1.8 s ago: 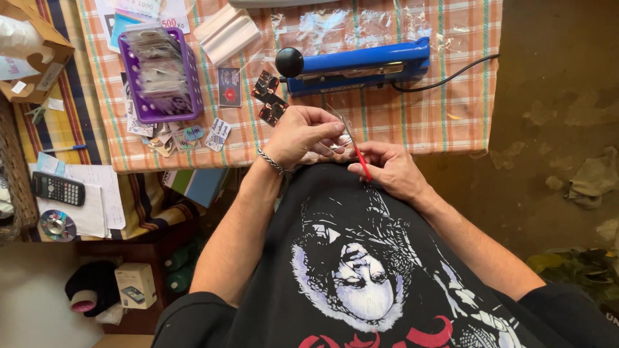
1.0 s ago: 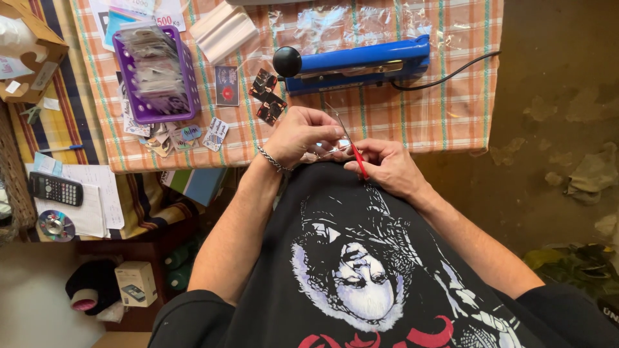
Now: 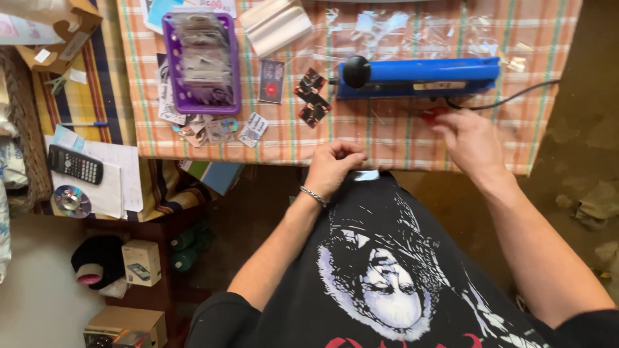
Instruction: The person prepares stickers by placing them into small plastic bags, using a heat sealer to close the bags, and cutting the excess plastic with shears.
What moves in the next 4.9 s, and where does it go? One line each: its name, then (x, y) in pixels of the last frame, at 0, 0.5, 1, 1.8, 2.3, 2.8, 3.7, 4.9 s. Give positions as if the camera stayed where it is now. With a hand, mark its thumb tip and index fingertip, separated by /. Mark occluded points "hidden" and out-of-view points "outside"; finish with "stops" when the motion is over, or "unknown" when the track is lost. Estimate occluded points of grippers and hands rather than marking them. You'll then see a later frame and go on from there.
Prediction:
small clear plastic bag: (365, 173) (344, 156) (339, 148) (348, 133) (361, 132) (370, 129) (365, 158) (369, 160)
dark picture sticker: (314, 111) (314, 111) (319, 107) (323, 107) (344, 115) (354, 119) (359, 158) (363, 161)
left hand: (364, 155)/(362, 148) (347, 144)/(345, 143) (319, 119)/(310, 101) (312, 117)/(309, 98) (334, 124)/(333, 104) (340, 128)/(340, 104) (352, 147)/(357, 139) (362, 152)/(370, 143)
right hand: (431, 129)/(432, 123) (349, 148)/(349, 140) (341, 146)/(343, 137) (349, 134)/(349, 126) (364, 129)/(363, 123) (379, 121)/(372, 125) (372, 152)/(368, 149) (376, 151)/(371, 146)

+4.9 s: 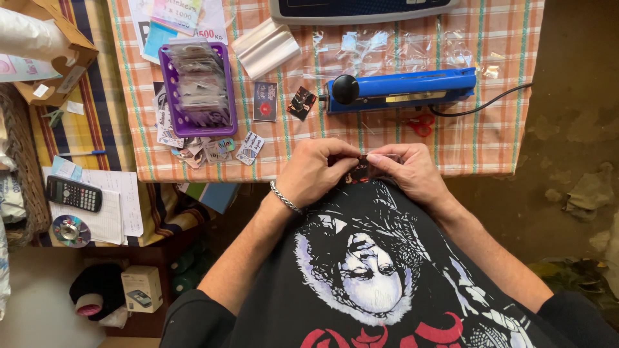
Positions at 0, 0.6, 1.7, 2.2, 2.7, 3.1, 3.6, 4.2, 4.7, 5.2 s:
small clear plastic bag: (364, 168) (362, 165) (358, 165) (361, 160) (364, 160) (371, 161) (383, 164) (381, 160) (381, 162) (386, 161)
dark picture sticker: (301, 102) (301, 102) (301, 102) (301, 102) (301, 102) (301, 102) (307, 107) (364, 142) (361, 156) (373, 154)
dark picture sticker: (359, 169) (294, 121) (291, 119) (287, 118) (288, 118) (306, 139) stops
left hand: (357, 161)/(364, 152) (294, 125)/(289, 121) (292, 122)/(283, 118) (281, 130)/(281, 124) (283, 135)/(282, 126) (295, 143)/(297, 136) (305, 117)/(296, 116) (350, 150)/(348, 133) (349, 161)/(346, 144) (369, 153)/(368, 158)
right hand: (370, 160)/(365, 156) (366, 161)/(361, 161) (366, 158)/(359, 159) (371, 154)/(363, 159) (373, 153)/(364, 158) (382, 153)/(371, 157) (396, 158)/(381, 156) (385, 165)/(377, 161) stops

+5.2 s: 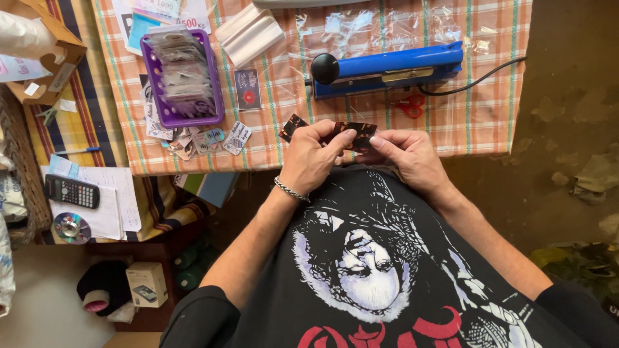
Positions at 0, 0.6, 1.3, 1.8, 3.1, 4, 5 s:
red-handled scissors: (405, 104) (405, 104) (405, 104) (405, 104) (407, 96) (415, 139) (368, 155)
small clear plastic bag: (368, 141) (369, 143) (367, 151) (357, 153) hidden hidden hidden
dark picture sticker: (356, 135) (316, 113) (258, 85) (258, 85) (262, 81) (299, 130) (335, 123)
dark picture sticker: (293, 128) (297, 130) (301, 132) (288, 136) (280, 123) stops
left hand: (351, 134)/(351, 139) (315, 111)/(312, 115) (297, 136)/(292, 134) (285, 139)/(279, 140) (262, 91)/(251, 70) (309, 132)/(303, 133) (354, 128)/(351, 131)
right hand: (368, 143)/(359, 144) (376, 138)/(365, 139) (374, 144)/(368, 141) (363, 144)/(360, 148) (384, 114)/(384, 102) (408, 143)/(413, 125) (365, 177)/(359, 167)

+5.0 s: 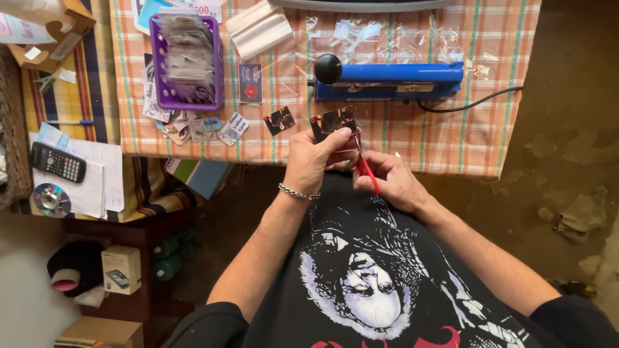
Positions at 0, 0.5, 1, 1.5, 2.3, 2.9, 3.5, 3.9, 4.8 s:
red-handled scissors: (363, 160) (365, 164) (365, 163) (363, 162) (363, 162) (363, 157) (364, 148) (369, 149) (357, 156)
dark picture sticker: (334, 124) (337, 133) (337, 132) (334, 131) (336, 135) (338, 136) (327, 132) (324, 127) (323, 121)
left hand: (352, 130)/(348, 133) (356, 136)/(352, 138) (355, 136)/(352, 138) (354, 136)/(351, 138) (356, 130)/(352, 136) (359, 130)/(355, 135) (345, 129)/(339, 129) (337, 125)/(333, 130) (337, 133)/(332, 133)
right hand: (357, 181)/(353, 171) (355, 181)/(351, 174) (355, 180)/(352, 174) (351, 179)/(349, 173) (349, 178)/(347, 171) (353, 172)/(352, 169) (357, 162)/(350, 154) (355, 169)/(349, 153) (350, 179)/(346, 165)

